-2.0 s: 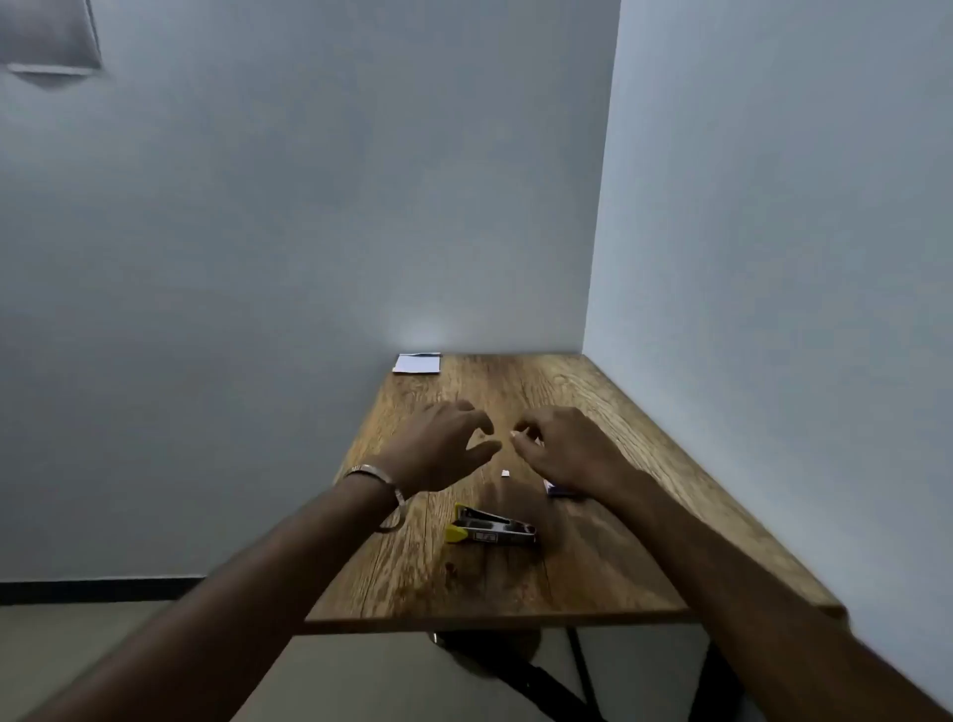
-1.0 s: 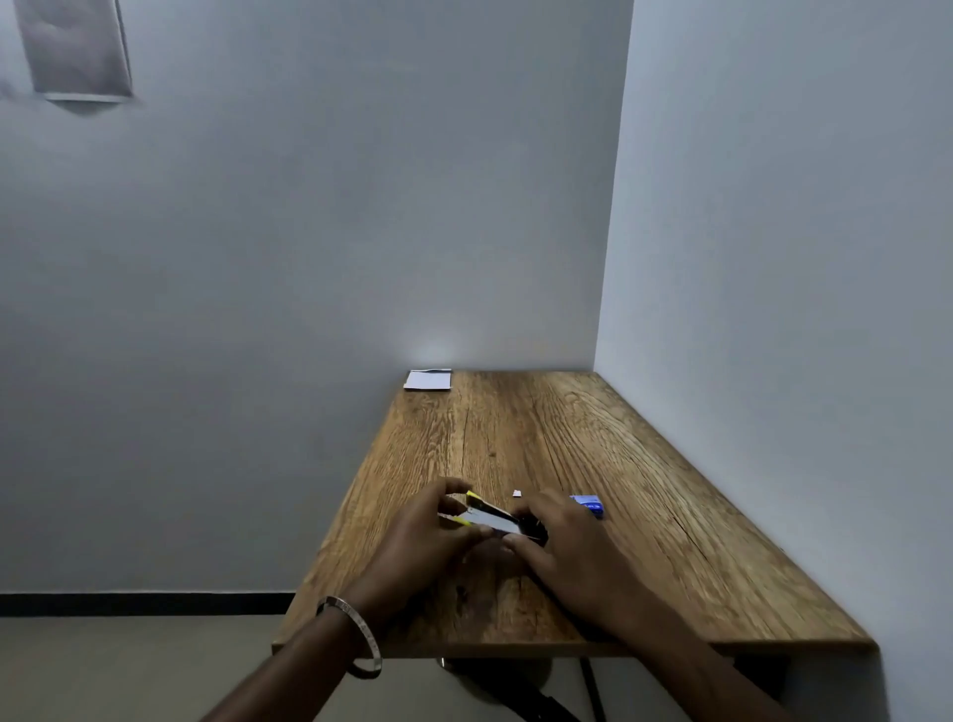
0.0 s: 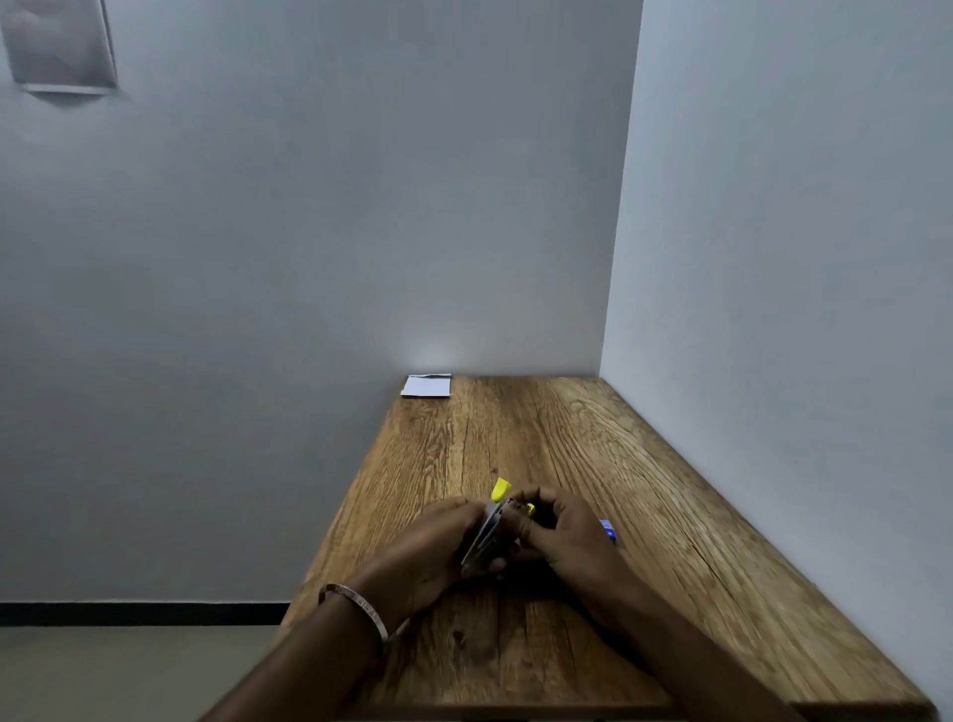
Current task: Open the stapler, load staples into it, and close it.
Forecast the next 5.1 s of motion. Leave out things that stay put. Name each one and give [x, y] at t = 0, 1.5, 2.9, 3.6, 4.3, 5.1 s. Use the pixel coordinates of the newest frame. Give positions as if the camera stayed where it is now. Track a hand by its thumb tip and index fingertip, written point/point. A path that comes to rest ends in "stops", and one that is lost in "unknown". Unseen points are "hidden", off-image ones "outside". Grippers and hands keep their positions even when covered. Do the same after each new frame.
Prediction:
metal stapler with yellow tips: [490, 529] [491, 500] [463, 525] stops
left hand: [497, 502]/[514, 523] [435, 462]/[455, 468] [483, 489]/[493, 498] [484, 482]/[491, 506] [481, 483]/[495, 496] [473, 481]/[488, 495]
right hand: [503, 509]/[499, 503] [515, 513]/[521, 499] [489, 470]/[488, 460] [483, 484]/[484, 485] [486, 482]/[487, 481] [486, 481]/[478, 476]

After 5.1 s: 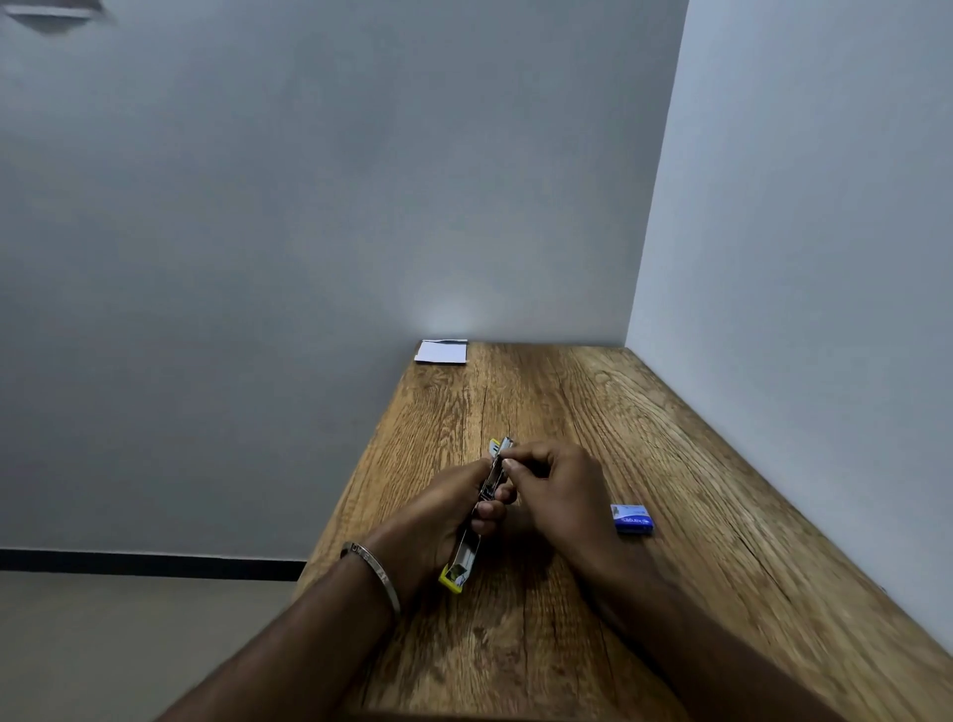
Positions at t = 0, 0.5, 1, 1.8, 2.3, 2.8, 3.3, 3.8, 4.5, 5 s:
metal stapler with yellow tips: [481, 514] [474, 510] [474, 508] [469, 513] [469, 510] [470, 491] [468, 499] [479, 418] [511, 427] [466, 442]
short strip of staples: hidden hidden hidden hidden hidden hidden hidden hidden [513, 466] [544, 484]
left hand: [495, 458]/[512, 476] [488, 457]/[498, 483] [491, 456]/[506, 477] [491, 462]/[501, 479] [494, 453]/[501, 475] [485, 427]/[499, 452] [492, 445]/[499, 463] [503, 385]/[483, 422] [536, 419]/[494, 426] [501, 403]/[505, 444]
right hand: [510, 460]/[501, 453] [488, 478]/[498, 473] [533, 442]/[517, 435] [524, 464]/[503, 435] [536, 480]/[497, 450] [530, 397]/[533, 355] [528, 430]/[501, 437] [523, 436]/[487, 438] [529, 434]/[497, 420] [539, 459]/[508, 451]

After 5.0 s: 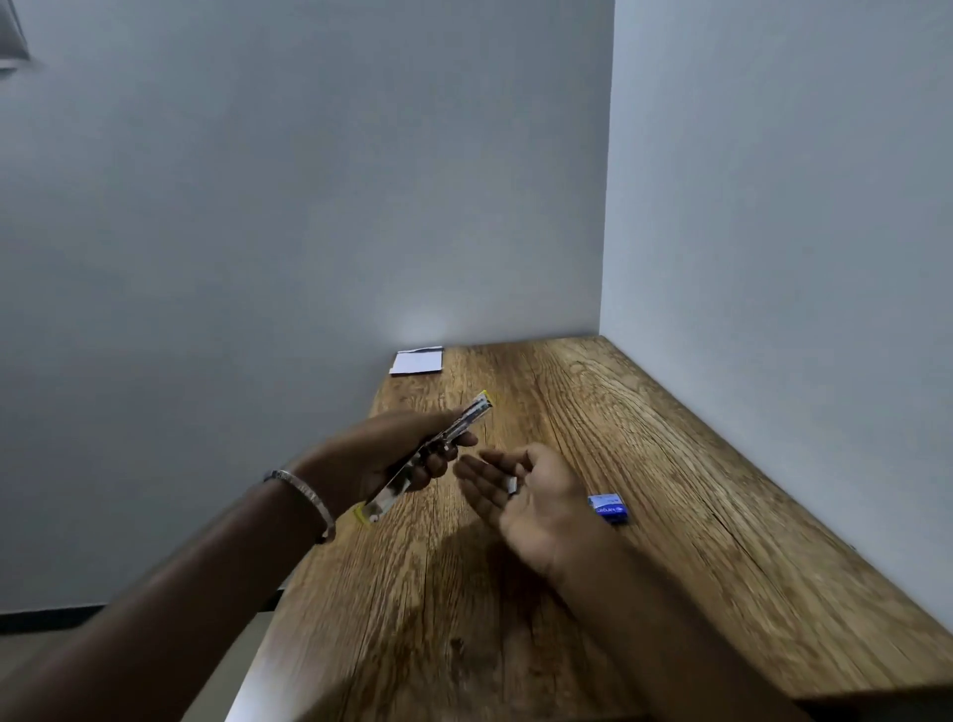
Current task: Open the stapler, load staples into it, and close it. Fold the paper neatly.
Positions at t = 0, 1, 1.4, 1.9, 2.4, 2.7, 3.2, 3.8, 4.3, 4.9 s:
metal stapler with yellow tips: [426, 454] [434, 541] [428, 548] [448, 530] [441, 536] stops
blue staple box: [605, 508] [605, 508] [605, 508] [605, 508] [590, 512] [590, 529] [592, 541] [594, 544] [587, 549] [601, 546]
left hand: [463, 410]/[472, 450] [467, 459]/[487, 520] [468, 539]/[482, 524] [470, 538]/[472, 491] [475, 560]/[476, 481] [565, 517]/[573, 518] [575, 529]/[571, 517] [578, 537]/[568, 520] [579, 545]/[573, 514] [609, 546]/[606, 516]
right hand: [505, 460]/[474, 456] [641, 488]/[621, 481] [630, 485]/[615, 469] [596, 490]/[580, 466] [598, 522]/[579, 481] [590, 541]/[575, 499] [596, 556]/[582, 506] [595, 562]/[578, 507] [620, 560]/[602, 514] [633, 547]/[618, 514]

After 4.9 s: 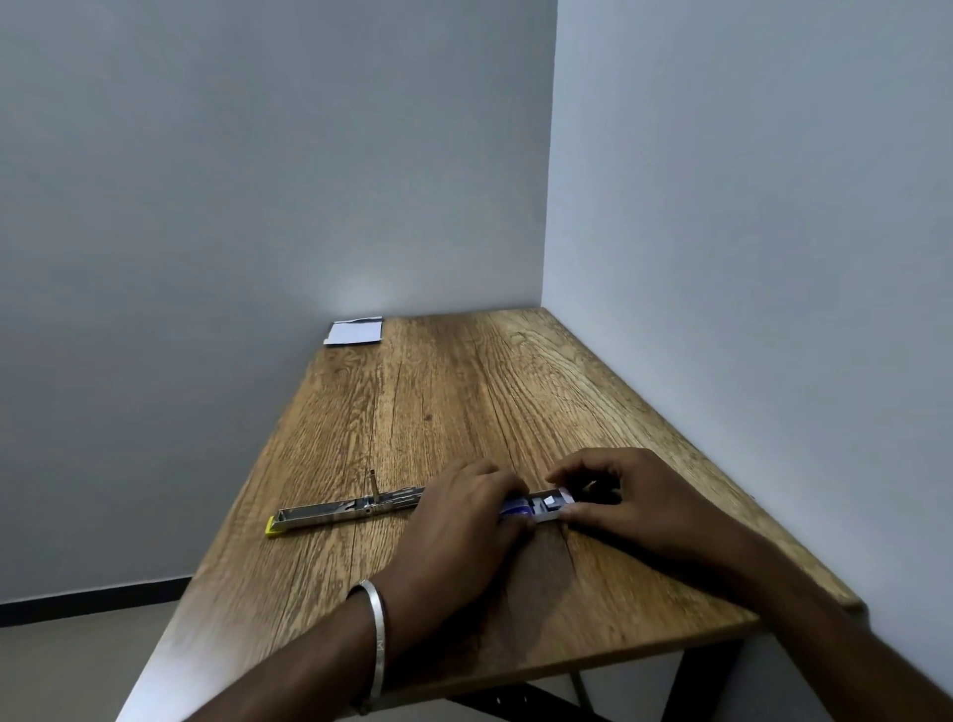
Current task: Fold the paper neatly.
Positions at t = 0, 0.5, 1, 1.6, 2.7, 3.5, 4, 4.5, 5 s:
strip of staples: hidden hidden hidden [556, 477] [516, 430] [453, 420] [404, 484] [384, 496] [384, 497]
left hand: [537, 508]/[536, 480] [538, 510]/[535, 479] [541, 514]/[535, 482] [540, 509]/[535, 481] [516, 442]/[517, 435] [348, 454]/[338, 436] [374, 503]/[374, 470] [371, 504]/[374, 484] [372, 502]/[376, 486]
right hand: [560, 508]/[547, 477] [544, 503]/[529, 499] [550, 503]/[540, 501] [554, 465]/[549, 470] [522, 443]/[509, 421] [461, 431]/[449, 414] [415, 483]/[407, 472] [403, 491]/[391, 481] [402, 494]/[391, 483]

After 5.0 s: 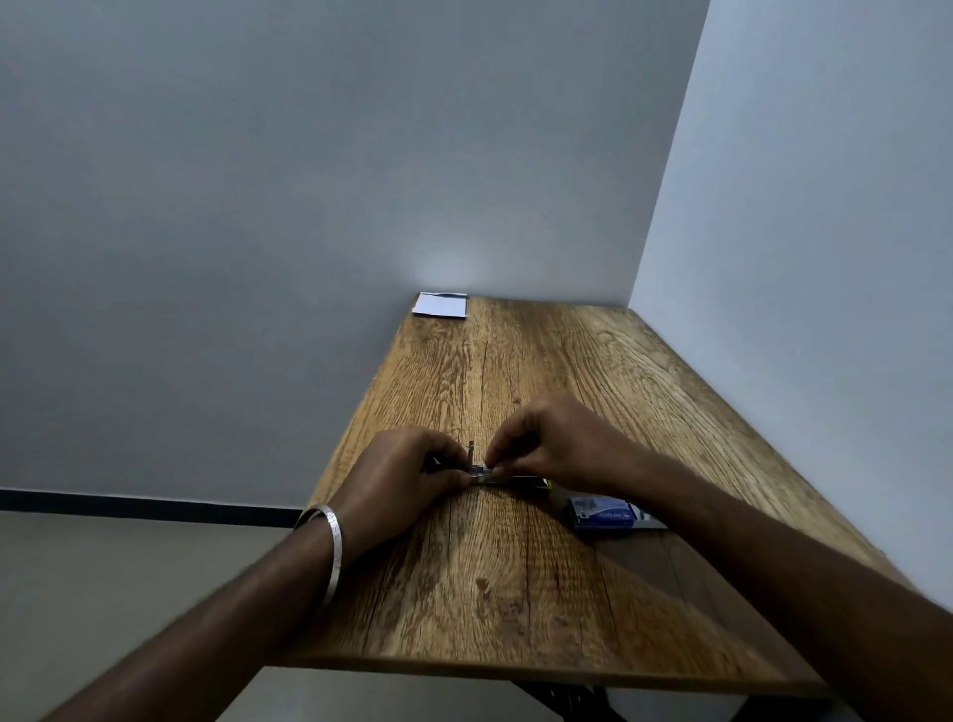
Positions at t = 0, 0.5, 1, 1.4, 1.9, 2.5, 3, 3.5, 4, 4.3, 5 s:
metal stapler with yellow tips: [468, 476] [465, 477] [468, 478] [469, 476] [469, 475] [470, 474] [468, 474] [461, 474] [472, 465] [483, 457] [495, 440]
strip of staples: [481, 470] [479, 471] [493, 471] [506, 472] hidden hidden hidden hidden hidden hidden hidden
left hand: [471, 474]/[475, 458] [471, 476]/[473, 460] [468, 476]/[473, 462] [469, 475]/[472, 461] [469, 478]/[468, 456] [469, 476]/[470, 460] [468, 477]/[469, 461] [446, 484]/[441, 457] [470, 434]/[469, 386] [498, 421]/[484, 378] [486, 416]/[501, 415]
right hand: [499, 471]/[490, 458] [497, 477]/[490, 469] [529, 481]/[513, 472] [551, 477]/[538, 471] [541, 483]/[535, 451] [485, 445]/[472, 441] [525, 481]/[506, 462] [518, 480]/[503, 448] [518, 480]/[502, 437] [531, 480]/[514, 430] [508, 416]/[506, 402]

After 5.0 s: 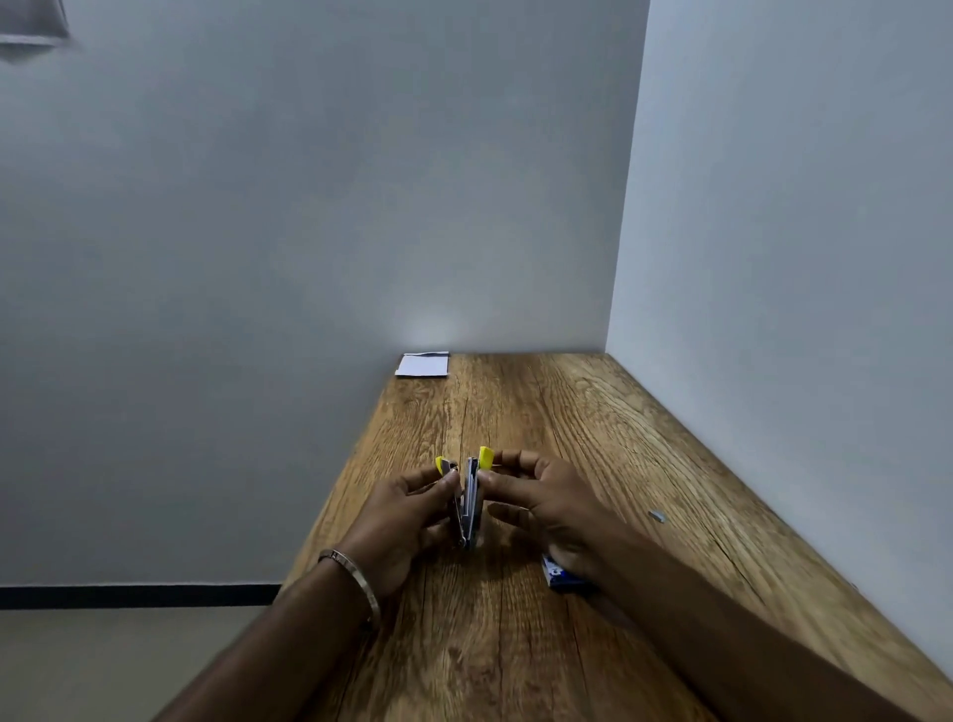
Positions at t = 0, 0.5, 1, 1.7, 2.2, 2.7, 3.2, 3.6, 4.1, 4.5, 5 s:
metal stapler with yellow tips: [466, 502] [475, 489] [496, 483] [556, 470] [552, 479] [553, 478] [557, 472] [560, 463] [566, 480] [567, 494] [567, 495]
left hand: [457, 479]/[473, 475] [453, 477]/[462, 479] [468, 475]/[471, 479] [419, 448]/[454, 473] [441, 464]/[466, 480] [442, 467]/[465, 482] [445, 470]/[467, 484] [445, 469]/[466, 483] [446, 470]/[468, 484] stops
right hand: [478, 477]/[477, 463] [482, 459]/[450, 472] [477, 431]/[468, 479] [551, 419]/[511, 451] [551, 413]/[518, 467] [554, 415]/[525, 467] [570, 406]/[505, 459] [556, 410]/[505, 440] [554, 504]/[543, 474] [551, 514]/[542, 478] [549, 511]/[545, 472]

